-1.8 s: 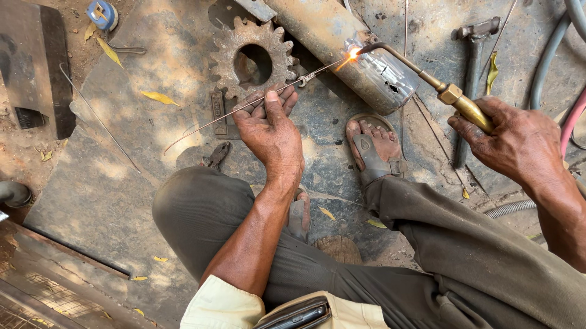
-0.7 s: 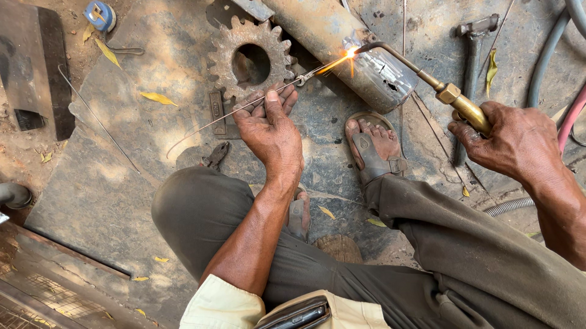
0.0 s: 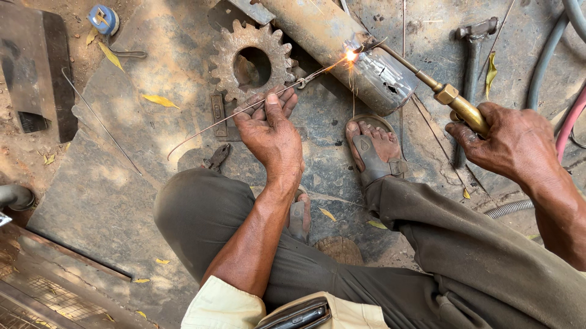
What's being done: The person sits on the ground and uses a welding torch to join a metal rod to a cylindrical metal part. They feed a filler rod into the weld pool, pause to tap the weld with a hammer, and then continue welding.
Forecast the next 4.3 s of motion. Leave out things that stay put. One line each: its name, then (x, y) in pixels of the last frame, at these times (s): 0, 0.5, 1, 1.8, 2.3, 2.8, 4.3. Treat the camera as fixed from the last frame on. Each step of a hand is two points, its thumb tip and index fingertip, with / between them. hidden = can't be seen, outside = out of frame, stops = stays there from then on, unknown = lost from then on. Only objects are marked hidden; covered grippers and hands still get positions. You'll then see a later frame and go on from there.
brass welding torch: (446, 94) (507, 111) (536, 117) (488, 130) (468, 127) (458, 131) (447, 136)
thin metal filler rod: (253, 105) (326, 126) (359, 132) (359, 118) (334, 120) (319, 126) (303, 133)
left hand: (276, 98)/(262, 96) (344, 114)/(330, 113) (383, 124)/(369, 122) (383, 111)/(369, 108) (361, 108)/(348, 105) (348, 116)/(336, 111) (333, 121)/(320, 117)
right hand: (462, 133)/(485, 130) (515, 150)/(544, 149) (537, 156)/(566, 157) (478, 161)/(485, 159) (468, 157)/(477, 152) (456, 160)/(463, 150) (445, 163)/(453, 160)

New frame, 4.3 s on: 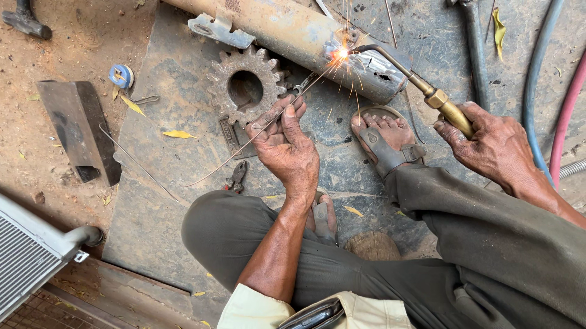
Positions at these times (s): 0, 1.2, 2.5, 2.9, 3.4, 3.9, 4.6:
brass welding torch: (437, 98) (416, 104) (401, 110) (400, 110) (401, 109) (393, 120) (364, 131)
thin metal filler rod: (264, 129) (235, 135) (223, 140) (224, 138) (223, 136) (216, 131) (200, 136)
left hand: (292, 110)/(278, 109) (263, 116)/(251, 114) (253, 121)/(243, 119) (251, 120)/(238, 118) (247, 120)/(235, 119) (236, 118)/(228, 117) (222, 123)/(219, 122)
right hand: (438, 128)/(450, 123) (416, 136)/(432, 128) (400, 139)/(419, 136) (399, 140)/(416, 131) (401, 140)/(415, 130) (383, 134)/(395, 126) (359, 148)/(371, 142)

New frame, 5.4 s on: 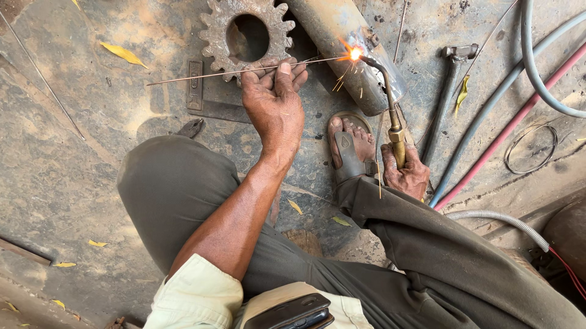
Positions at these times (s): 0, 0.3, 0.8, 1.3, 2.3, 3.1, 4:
left hand: (285, 66)/(275, 64) (283, 65)/(273, 64) (285, 66)/(275, 61) (287, 64)/(276, 61) (289, 65)/(281, 61) (292, 65)/(285, 60) (296, 65)/(288, 61)

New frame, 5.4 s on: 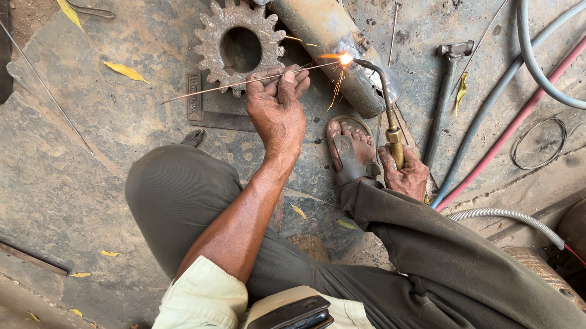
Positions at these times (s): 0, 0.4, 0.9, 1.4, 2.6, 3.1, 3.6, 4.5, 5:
brass welding torch: (394, 134) (394, 135) (393, 134) (392, 133) (388, 131) (389, 134) (392, 129) (432, 121) (431, 120)
thin metal filler rod: (251, 80) (252, 81) (250, 83) (248, 81) (236, 81) (239, 82) (242, 82) (303, 68) (303, 72)
left hand: (288, 75)/(281, 71) (290, 74)/(283, 70) (289, 75)/(281, 72) (288, 73)/(280, 71) (278, 70)/(269, 64) (279, 72)/(269, 67) (283, 71)/(274, 66) (334, 64)/(325, 57) (338, 68)/(329, 60)
right hand: (381, 150)/(388, 152) (383, 150)/(390, 151) (381, 150)/(388, 151) (380, 149)/(388, 150) (378, 146)/(385, 147) (379, 149)/(386, 151) (382, 148)/(389, 150) (425, 156)/(433, 147) (425, 154)/(438, 159)

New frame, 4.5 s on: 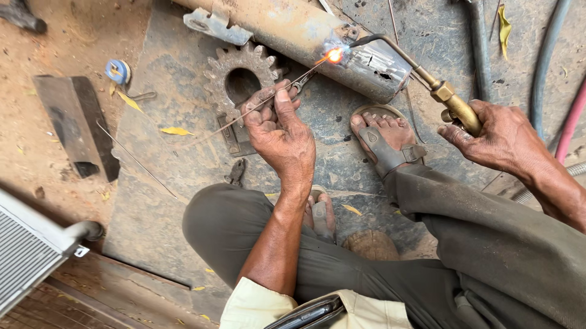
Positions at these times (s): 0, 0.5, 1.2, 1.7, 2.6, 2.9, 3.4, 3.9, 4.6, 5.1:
brass welding torch: (442, 91) (441, 91) (442, 90) (441, 89) (440, 85) (441, 85) (440, 84) (438, 82) stops
thin metal filler rod: (255, 109) (261, 109) stops
left hand: (282, 93)/(274, 90) (291, 93)/(283, 88) (295, 90)/(287, 87) (293, 91)/(286, 87) (293, 90)/(286, 83) (293, 89)/(284, 84) (293, 90)/(286, 84) (297, 87)/(288, 82) stops
right hand: (442, 134)/(457, 118) (442, 132)/(465, 131) (443, 125)/(462, 118) (445, 120)/(459, 116) (446, 119)/(459, 113) (445, 119)/(458, 111) (444, 117)/(457, 113) stops

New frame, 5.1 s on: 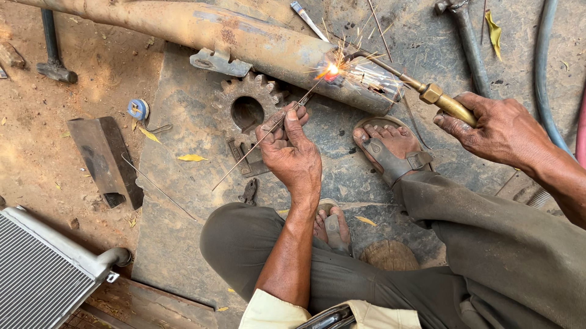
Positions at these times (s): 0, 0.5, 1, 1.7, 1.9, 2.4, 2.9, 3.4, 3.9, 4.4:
brass welding torch: (431, 93) (429, 93) (428, 92) (429, 90) (428, 89) (430, 90) (374, 114) (349, 155) (356, 186) (348, 179)
thin metal filler rod: (266, 135) (266, 135) (267, 134) (268, 130) (267, 130) (267, 132) hidden hidden hidden (331, 219)
small steel ball-peen hammer: (472, 53) (472, 53) (472, 53) (472, 53) (472, 53) (472, 53) (472, 53) (486, 82) (492, 83) (380, 92)
left hand: (293, 115)/(287, 111) (294, 114)/(289, 109) (294, 113)/(289, 107) (291, 110)/(286, 106) (289, 110)/(283, 107) (287, 112)/(281, 108) (350, 122)/(342, 108) (340, 121)/(349, 122) (332, 183)/(346, 174) (334, 172)/(343, 166)
right hand: (439, 125)/(453, 119) (439, 124)/(451, 116) (439, 124)/(451, 115) (438, 121)/(450, 114) (436, 121)/(447, 112) (438, 124)/(450, 113) (414, 162)/(412, 111) (466, 83)/(498, 52) (458, 75)/(476, 57) (396, 109)/(384, 93)

